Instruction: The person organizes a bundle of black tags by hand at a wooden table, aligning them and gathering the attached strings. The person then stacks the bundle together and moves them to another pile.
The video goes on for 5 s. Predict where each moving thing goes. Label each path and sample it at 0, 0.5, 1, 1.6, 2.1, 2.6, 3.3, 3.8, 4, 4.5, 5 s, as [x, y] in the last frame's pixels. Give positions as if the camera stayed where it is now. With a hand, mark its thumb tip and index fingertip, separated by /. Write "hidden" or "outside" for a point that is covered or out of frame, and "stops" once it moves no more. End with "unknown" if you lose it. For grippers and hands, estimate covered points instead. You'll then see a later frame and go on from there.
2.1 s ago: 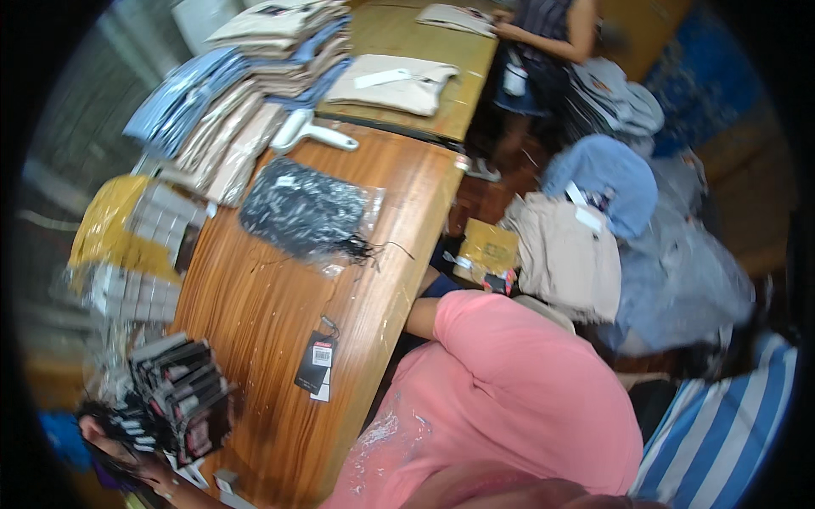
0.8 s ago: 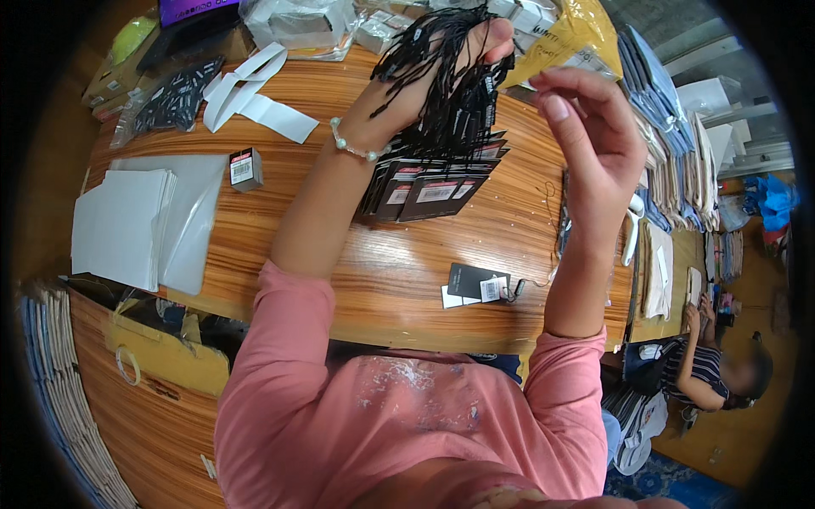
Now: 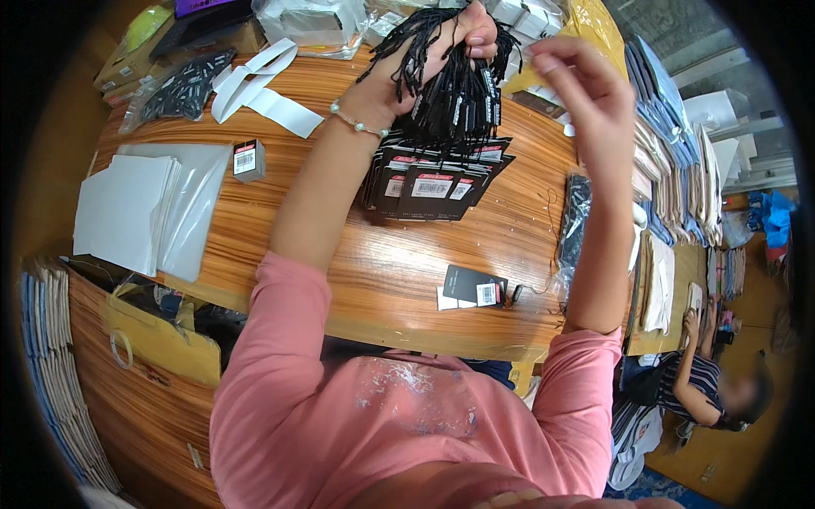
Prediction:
bundle of black tags with strings: [439, 143] [430, 124] [435, 131] [428, 130] [422, 119] [439, 98] [446, 85] [438, 89] [429, 86] [413, 96] [410, 100]
left hand: [481, 0]/[472, 41] [461, 5]/[461, 37] outside/[451, 9] outside/[447, 29] [462, 4]/[460, 39] outside/[497, 23] outside outside outside outside outside/[477, 2]
right hand: [546, 60]/[539, 47] [482, 54]/[481, 42] [473, 10]/outside [468, 48]/[455, 13] [472, 39]/[486, 24] [482, 19]/[487, 9] outside [489, 4]/outside [476, 6]/outside [441, 23]/[462, 4] [440, 25]/[448, 17]

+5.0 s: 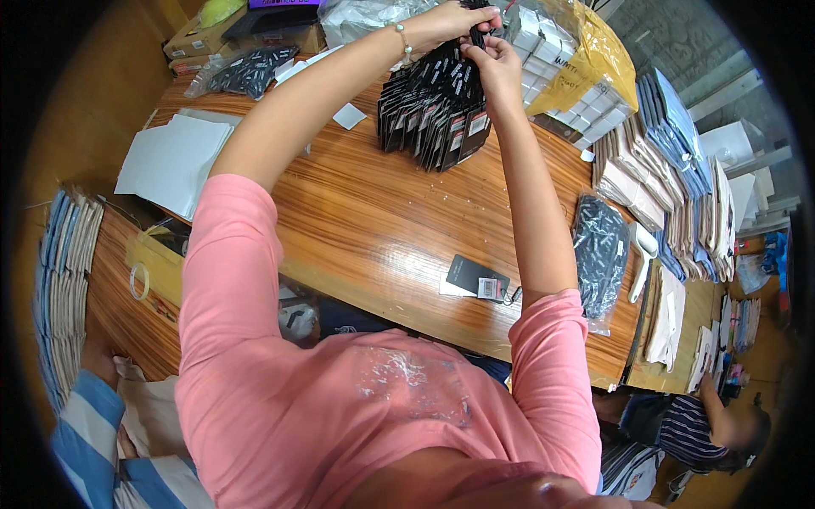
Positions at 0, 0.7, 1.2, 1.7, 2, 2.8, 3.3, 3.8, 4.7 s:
bundle of black tags with strings: [437, 106] [447, 107] [450, 112] [451, 113] [452, 113] [537, 165] [675, 279] [711, 341] [715, 370]
left hand: [496, 11]/[495, 28] [486, 24]/[501, 32] [509, 34]/[506, 35] [503, 5]/[505, 3] outside [412, 79]/[414, 70] [449, 91]/[456, 81] [470, 115]/[475, 95] [455, 118]/[461, 98]
right hand: [465, 46]/[473, 40] [458, 37]/[453, 38] [459, 36]/[461, 48] [461, 34]/[457, 51] [465, 36]/[455, 56] [596, 93]/[584, 100] [748, 276]/[752, 270] [768, 337]/[759, 335] [774, 361]/[768, 363]

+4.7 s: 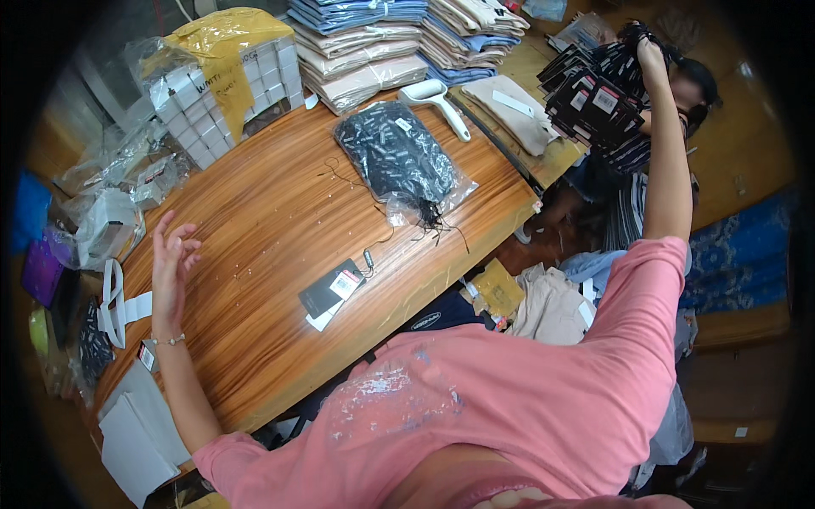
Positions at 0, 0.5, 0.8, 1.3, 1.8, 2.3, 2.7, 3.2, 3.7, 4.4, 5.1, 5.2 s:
bundle of black tags with strings: [599, 95] [405, 67] [226, 145] [214, 187] [204, 222] [210, 208] [201, 228] [184, 278] [191, 258] [190, 250] [196, 287] [196, 283]
left hand: [177, 237]/[173, 213] [198, 220]/[198, 186] [189, 203]/[216, 169] [113, 286]/[118, 264] [120, 217]/[122, 201] [145, 210]/[139, 194] [149, 181]/[111, 148] [73, 137]/[81, 129] [123, 194]/[112, 156] [115, 232]/[101, 219] [178, 234]/[135, 211] [184, 235]/[143, 207]
right hand: [639, 30]/[636, 38] outside outside/[199, 5] [182, 99]/[179, 97] [154, 154]/[173, 159] [161, 140]/[177, 138] [137, 178]/[141, 174] [109, 204]/[128, 229] [128, 189]/[148, 217] [131, 186]/[162, 200] [114, 233]/[130, 224] [116, 239]/[139, 223]

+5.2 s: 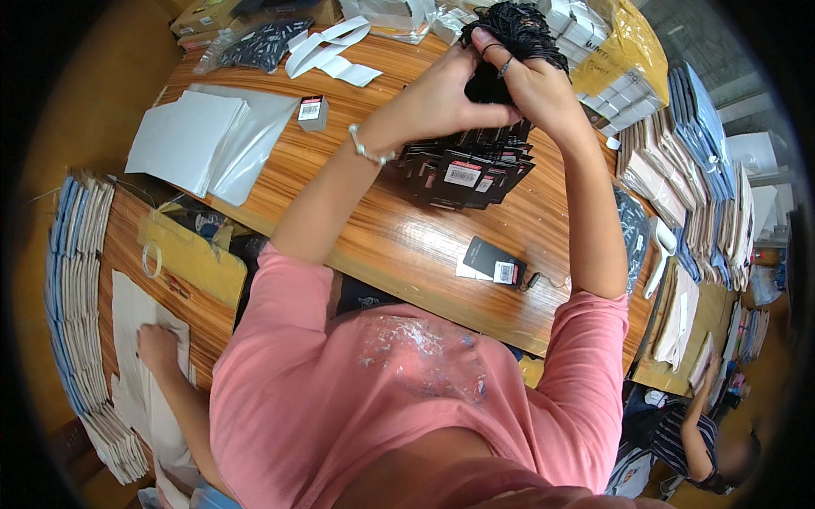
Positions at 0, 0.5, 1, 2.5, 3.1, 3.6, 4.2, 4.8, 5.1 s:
bundle of black tags with strings: [469, 150] [472, 140] [468, 140] [484, 124] [468, 121] [481, 130] [463, 111] [477, 110] [466, 102]
left hand: [510, 118]/[501, 53] [516, 91]/[510, 67] [530, 77]/[521, 88] [517, 45]/[488, 58] [524, 41]/[510, 66] [558, 53]/[543, 84] [540, 39]/[534, 65] [533, 37]/[516, 63] [519, 28]/[503, 51]
right hand: [476, 41]/[482, 55] [492, 56]/[508, 75] [502, 29]/[488, 48] [619, 344]/[629, 347] [622, 341]/[632, 344] [628, 344]/[636, 348] [359, 225]/[341, 199] [310, 163]/[311, 162] [300, 165]/[301, 166]

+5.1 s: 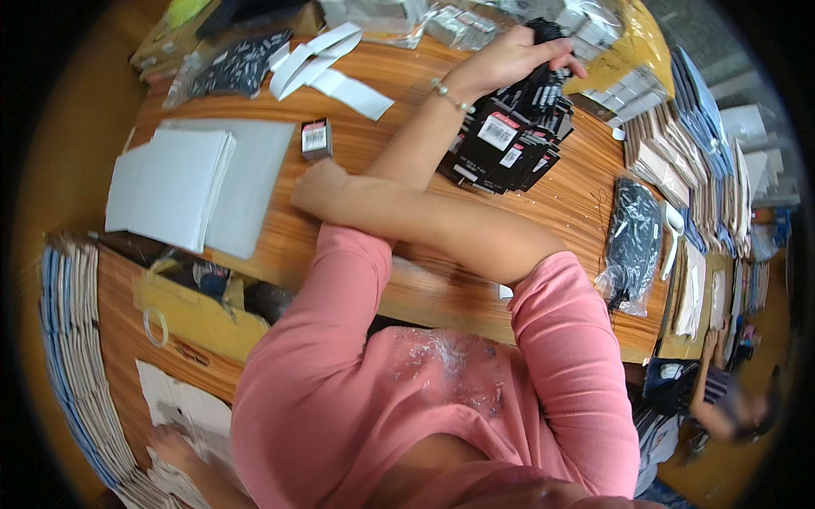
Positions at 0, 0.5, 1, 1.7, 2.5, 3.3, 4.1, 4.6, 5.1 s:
thin yellow rubber band: hidden hidden hidden [576, 68] [558, 57] [552, 66] [568, 71] [558, 71] hidden
left hand: [571, 46]/[550, 69] [578, 53]/[561, 74] [572, 45]/[556, 70] [563, 45]/[570, 65] [562, 52]/[542, 64] [554, 50]/[539, 62] [551, 42]/[537, 57] stops
right hand: [314, 196]/[314, 196] [319, 182]/[320, 183] [295, 191]/[293, 189] [585, 72]/[594, 63] [565, 60]/[574, 49] [556, 64]/[550, 68] [558, 74]/[558, 58] [569, 79]/[563, 69] [529, 61]/[521, 53]

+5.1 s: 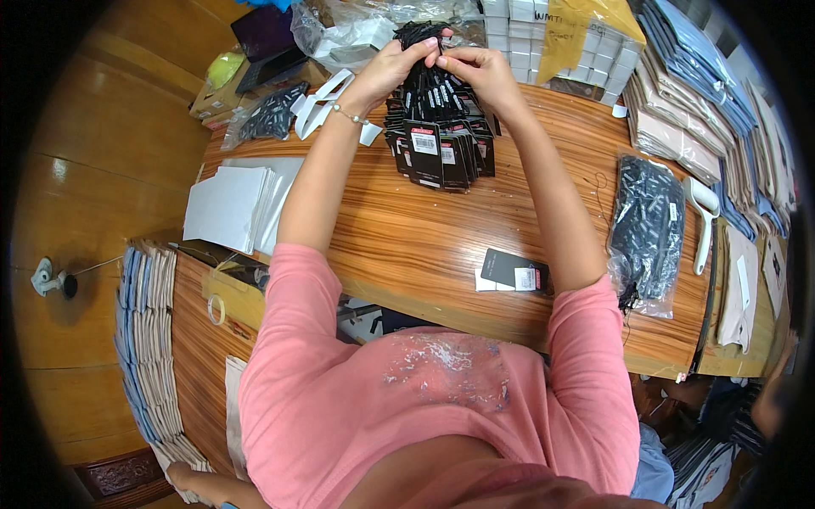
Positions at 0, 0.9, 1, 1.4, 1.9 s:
right hand: [438, 63]/[435, 59] [435, 69]/[435, 66] [441, 61]/[439, 58] [441, 72]/[436, 70] [453, 97]/[444, 81]

